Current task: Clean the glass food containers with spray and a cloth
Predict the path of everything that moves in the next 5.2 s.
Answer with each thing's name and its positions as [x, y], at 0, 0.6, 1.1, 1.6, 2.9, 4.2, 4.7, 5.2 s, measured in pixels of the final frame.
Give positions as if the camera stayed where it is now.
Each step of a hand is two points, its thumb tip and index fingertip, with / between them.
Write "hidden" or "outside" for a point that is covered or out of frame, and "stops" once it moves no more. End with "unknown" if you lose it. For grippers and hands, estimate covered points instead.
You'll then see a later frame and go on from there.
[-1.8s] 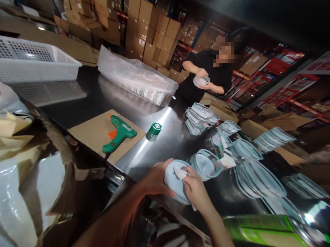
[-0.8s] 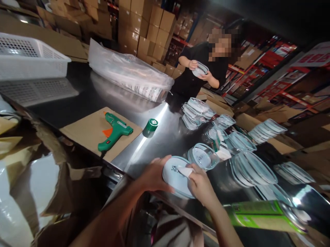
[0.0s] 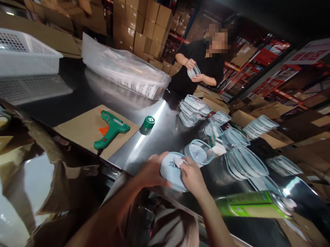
glass food container with white logo lid: [175, 172] [178, 172] [179, 170] [181, 171] [181, 173] [182, 174] [184, 175] [185, 174]
white wiping cloth: [180, 163] [187, 174] [175, 175] [179, 170] [185, 168] [191, 174] [179, 189] [196, 187]
left hand: [171, 188]/[170, 153] [170, 190]/[171, 155] [173, 189]/[169, 154] [171, 181]/[171, 155] [172, 184]/[170, 164] [169, 185]/[169, 163] [170, 184]/[169, 164] [170, 187]/[172, 159]
right hand: [185, 170]/[175, 165] [187, 178]/[176, 176] [183, 184]/[174, 181] [184, 174]/[174, 169] [187, 174]/[177, 168] [191, 183]/[181, 178] [192, 194]/[181, 194] [198, 201]/[187, 196]

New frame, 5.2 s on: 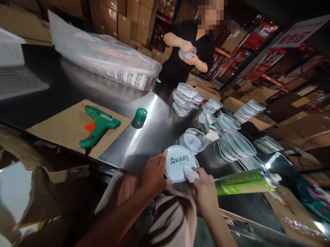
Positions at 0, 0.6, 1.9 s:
white wiping cloth: [191, 174] [174, 164] [174, 158]
right hand: [194, 186]/[183, 183] [180, 168]/[173, 164] [181, 166]/[173, 162]

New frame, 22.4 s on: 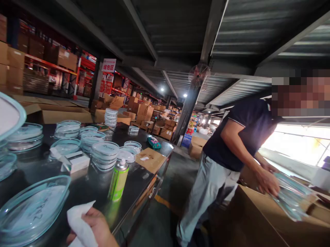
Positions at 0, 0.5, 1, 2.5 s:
glass food container with white logo lid: hidden hidden [7, 147] [62, 156]
white wiping cloth: [80, 222] [82, 224] [85, 217] [87, 217]
right hand: [82, 219]/[74, 215] [82, 217]/[76, 213] [88, 208]/[83, 211] [87, 209]/[83, 210]

